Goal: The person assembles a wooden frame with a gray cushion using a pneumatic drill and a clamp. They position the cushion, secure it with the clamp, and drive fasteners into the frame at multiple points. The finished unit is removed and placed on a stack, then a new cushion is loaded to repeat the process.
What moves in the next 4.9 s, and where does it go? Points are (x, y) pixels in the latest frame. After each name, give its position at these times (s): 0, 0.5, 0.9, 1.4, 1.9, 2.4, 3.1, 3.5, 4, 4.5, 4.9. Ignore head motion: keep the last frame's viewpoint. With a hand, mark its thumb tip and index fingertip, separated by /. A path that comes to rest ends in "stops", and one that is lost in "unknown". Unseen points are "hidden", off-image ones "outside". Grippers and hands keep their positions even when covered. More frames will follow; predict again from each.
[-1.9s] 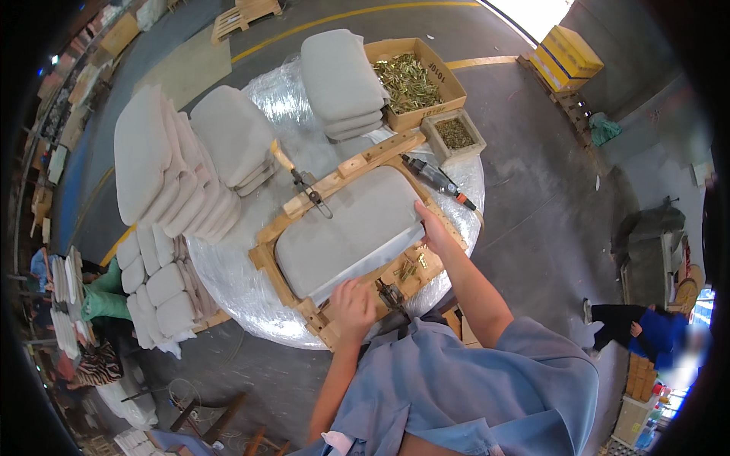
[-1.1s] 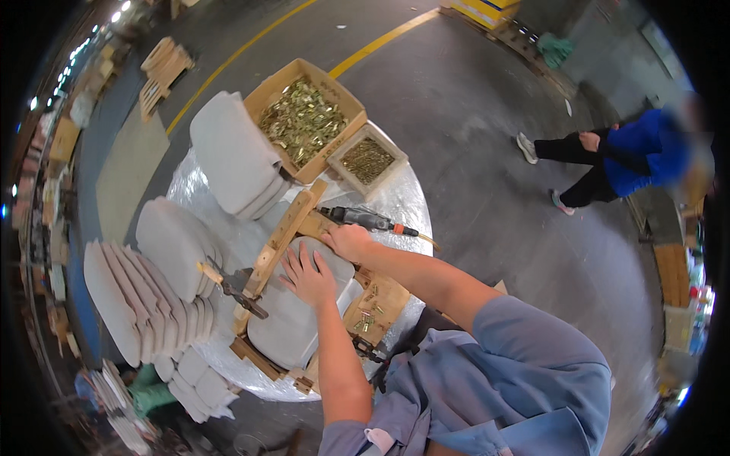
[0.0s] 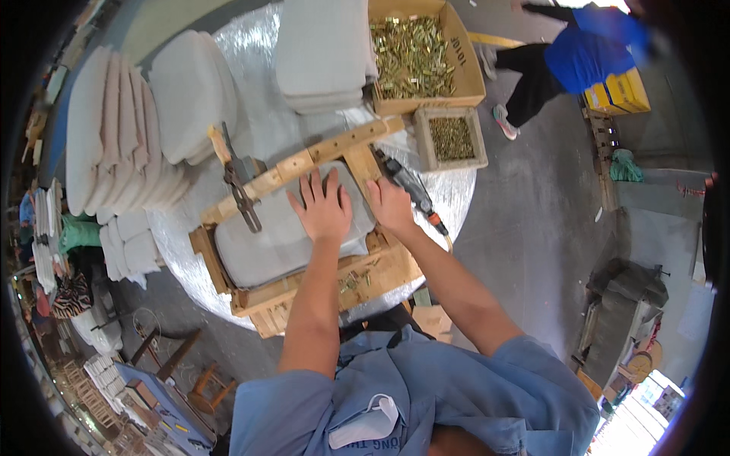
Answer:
wooden crossbar: (306, 162) (306, 162) (306, 162) (306, 162) (280, 176) (270, 180) (265, 183) (283, 172) (283, 179) (268, 201) (253, 203)
left hand: (341, 191)/(333, 172) (348, 192)/(338, 173) (321, 225)/(319, 213) (252, 259)/(238, 250) (237, 254)/(220, 241) (240, 254)/(224, 236) (264, 206)/(229, 188) (284, 186)/(267, 176) (279, 193)/(259, 187) (257, 222)/(237, 214) (232, 235)/(216, 227)
right hand: (369, 184)/(378, 192) (371, 184)/(381, 193) (362, 190)/(374, 190) (336, 188)/(343, 183) (313, 171)/(302, 146) (206, 116)/(220, 121) (183, 162)/(197, 152) (182, 160)/(199, 150) (180, 161)/(196, 150) stops

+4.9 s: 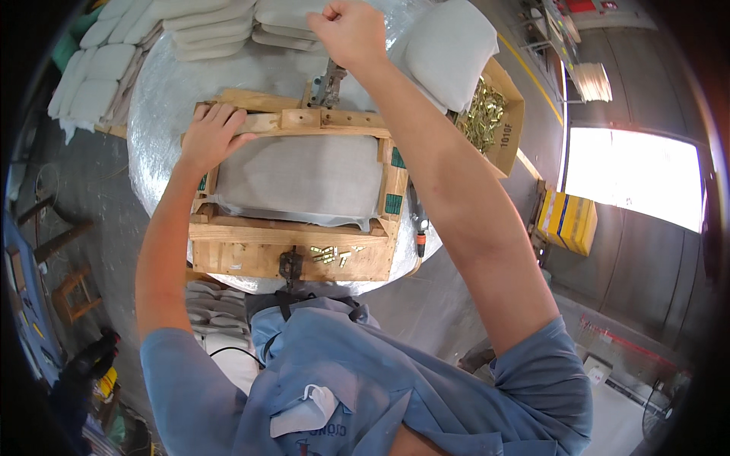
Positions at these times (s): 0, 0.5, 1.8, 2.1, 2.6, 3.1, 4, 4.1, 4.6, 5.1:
gray cushion: (299, 173) (299, 173) (309, 174) (311, 173) (314, 173) (316, 170) (306, 173) stops
left hand: (253, 135)/(243, 115) (253, 147)/(247, 126) (278, 227)/(281, 209) (277, 225)/(277, 203) (277, 223)/(297, 189) (280, 220)/(296, 188) (217, 167)/(213, 150) (218, 174)/(216, 157) (216, 188)/(208, 157) (220, 184)/(212, 159)
right hand: (314, 20)/(323, 26) (336, 121)/(367, 90) (279, 291)/(292, 288) (278, 294)/(285, 295) (276, 247)/(286, 249) (281, 213)/(289, 218) (376, 179)/(389, 182) (387, 183)/(409, 181) (373, 200)/(401, 190) (376, 192)/(403, 190)

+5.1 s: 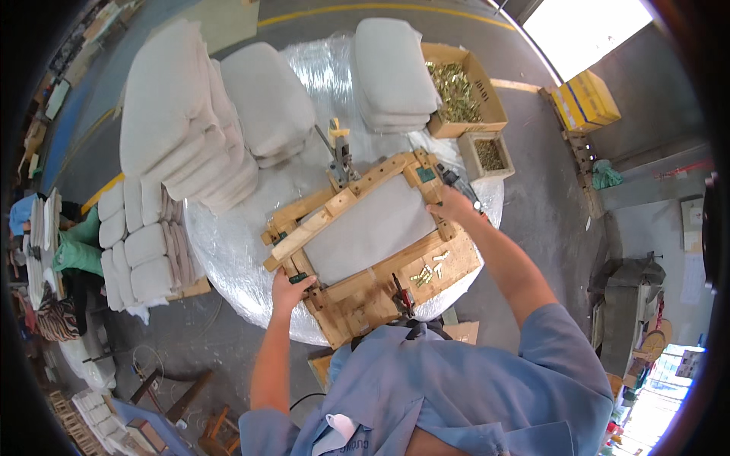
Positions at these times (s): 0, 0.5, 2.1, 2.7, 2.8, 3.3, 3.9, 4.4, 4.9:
wooden crossbar: (339, 205) (343, 203) (356, 206) (353, 205) (359, 204) (357, 206) stops
yellow-handled toggle clamp: (341, 156) (341, 156) (341, 156) (341, 156) (341, 156) (355, 165) stops
left hand: (315, 280)/(296, 267) (339, 231)/(321, 209) (360, 219)/(346, 205) (363, 215)/(348, 209) stops
right hand: (427, 211)/(445, 195) (423, 282)/(430, 272) (415, 287)/(415, 287) (410, 235)/(412, 234) (399, 189)/(401, 184) (316, 109)/(316, 105) (303, 114)/(325, 119) (311, 127)/(322, 130) (319, 135)/(326, 135)

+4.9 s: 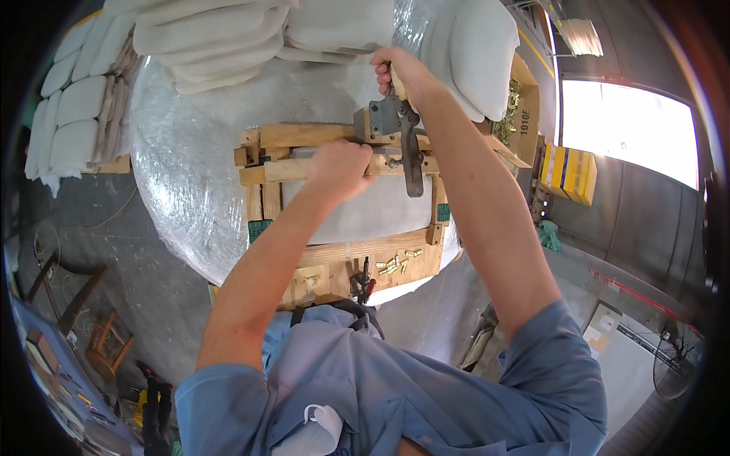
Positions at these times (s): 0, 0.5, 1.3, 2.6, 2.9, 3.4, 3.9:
wooden crossbar: (365, 166) (367, 161) (377, 159) stops
left hand: (373, 180)/(356, 165) (369, 179)/(354, 163) (351, 172)/(335, 140) (244, 184)/(235, 190) (268, 212)/(220, 199) unknown
right hand: (373, 59)/(381, 64) (409, 83)/(404, 84) (405, 301)/(403, 298) (443, 176)/(444, 169) (444, 179)/(443, 174) (418, 244)/(418, 242) (415, 250)/(416, 246)

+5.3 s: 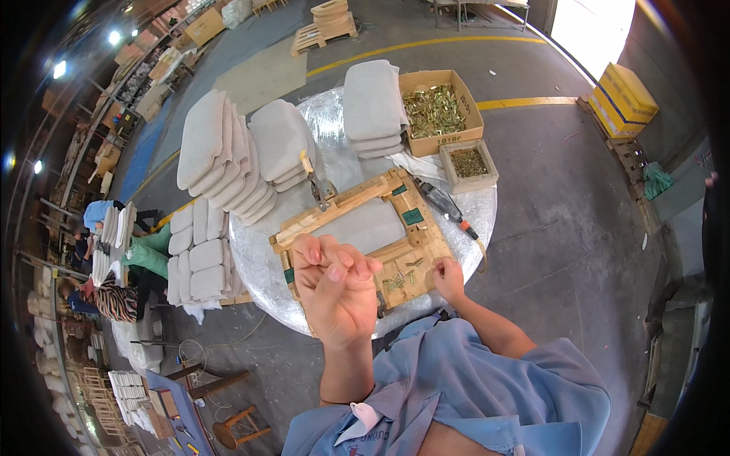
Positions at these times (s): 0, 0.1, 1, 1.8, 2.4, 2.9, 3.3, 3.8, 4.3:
small brass bracket: hidden hidden hidden hidden hidden (416, 263) (398, 275) (394, 274) (399, 279)
left hand: (337, 267)/(315, 255) (343, 275)/(317, 258) (348, 287)/(324, 239) (391, 252)/(395, 262) (395, 297)/(392, 297) (381, 288)/(387, 290) (393, 278)/(401, 279) (387, 277)/(397, 272) (395, 276)/(398, 268)
right hand: (437, 272)/(437, 266) (436, 273)/(437, 266) (436, 272)/(438, 267) (433, 273)/(434, 266) (423, 264)/(426, 260) (423, 259)/(426, 254) (400, 279)/(402, 275) stops

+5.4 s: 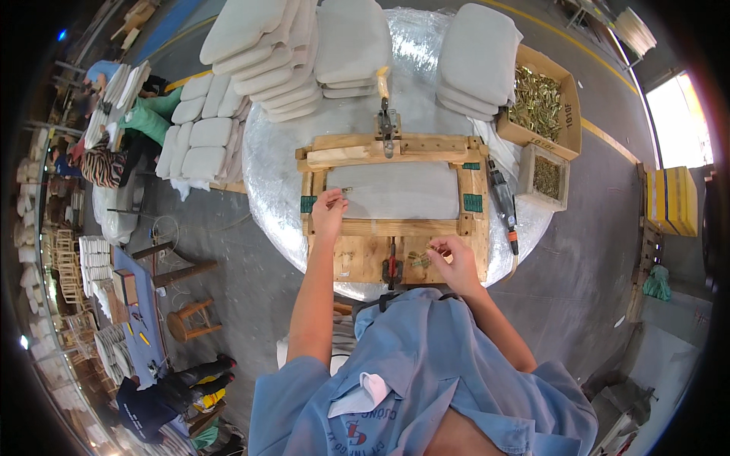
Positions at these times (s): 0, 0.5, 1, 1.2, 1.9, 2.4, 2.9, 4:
pneumatic drill: (503, 203) (503, 203) (503, 203) (503, 203) (503, 203) (503, 203) (500, 190) (405, 293)
small brass bracket: (344, 190) (325, 178) (323, 180) (325, 179) (326, 180) (326, 179) hidden hidden
small brass bracket: (431, 252) (436, 244) (445, 227) (448, 212) (462, 181) (468, 184) hidden hidden
left hand: (342, 199)/(339, 190) (329, 184)/(327, 186) (324, 179)/(322, 182) (325, 180)/(322, 178) (328, 185)/(322, 178) (328, 181)/(325, 180) (334, 174)/(331, 173) (417, 294)/(419, 281)
right hand: (430, 253)/(434, 245) (438, 250)/(441, 242) (449, 232)/(446, 225) (452, 218)/(450, 211) (462, 188)/(465, 180) (467, 192)/(472, 183) (499, 212)/(518, 200) (438, 297)/(440, 279)

